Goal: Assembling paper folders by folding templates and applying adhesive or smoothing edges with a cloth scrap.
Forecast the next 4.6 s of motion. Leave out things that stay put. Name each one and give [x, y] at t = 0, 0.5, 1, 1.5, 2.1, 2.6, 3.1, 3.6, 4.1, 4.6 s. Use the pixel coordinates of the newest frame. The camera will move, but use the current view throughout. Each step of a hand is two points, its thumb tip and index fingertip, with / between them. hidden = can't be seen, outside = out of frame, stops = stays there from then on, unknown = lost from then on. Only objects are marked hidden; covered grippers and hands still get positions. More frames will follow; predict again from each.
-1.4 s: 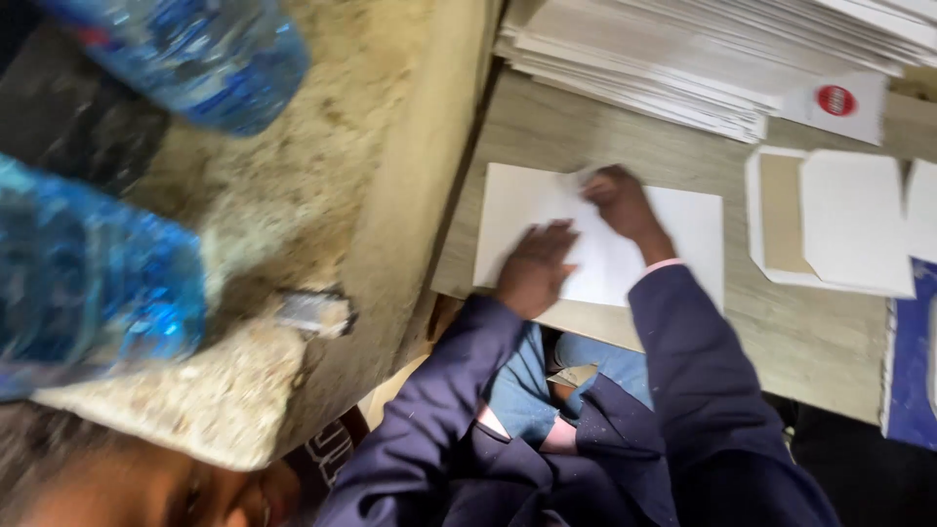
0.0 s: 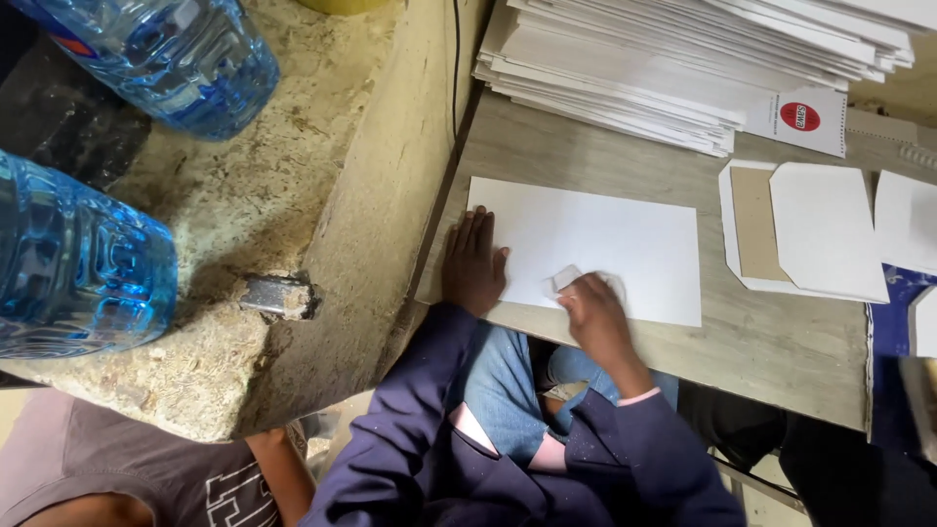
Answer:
white folder cover with square corners: [583, 252] [583, 252] [628, 327] outside outside stops
crumpled cloth scrap: [580, 281] [504, 248] [486, 227] [501, 232] [514, 205] [567, 166] stops
white and brown folder template with trimmed corners: [801, 228] [801, 228] [801, 228] [801, 228] [800, 233] [765, 238] [588, 346] [627, 333] [594, 333] [589, 326]
left hand: [509, 252]/[490, 217] [494, 263]/[499, 232] [470, 250]/[474, 228] [486, 258]/[487, 238] [515, 210]/[510, 215] [642, 367]/[624, 381] [547, 365]/[544, 349] [555, 323]/[560, 304] [481, 306]/[481, 252] [509, 238]/[494, 208]
right hand: [577, 295]/[576, 296] [537, 261]/[533, 240] [640, 383]/[617, 336] outside [841, 221]/[880, 231] [784, 245]/[844, 229] [632, 348]/[668, 310] [699, 300]/[666, 284] [778, 313]/[718, 301] [711, 300]/[698, 283]

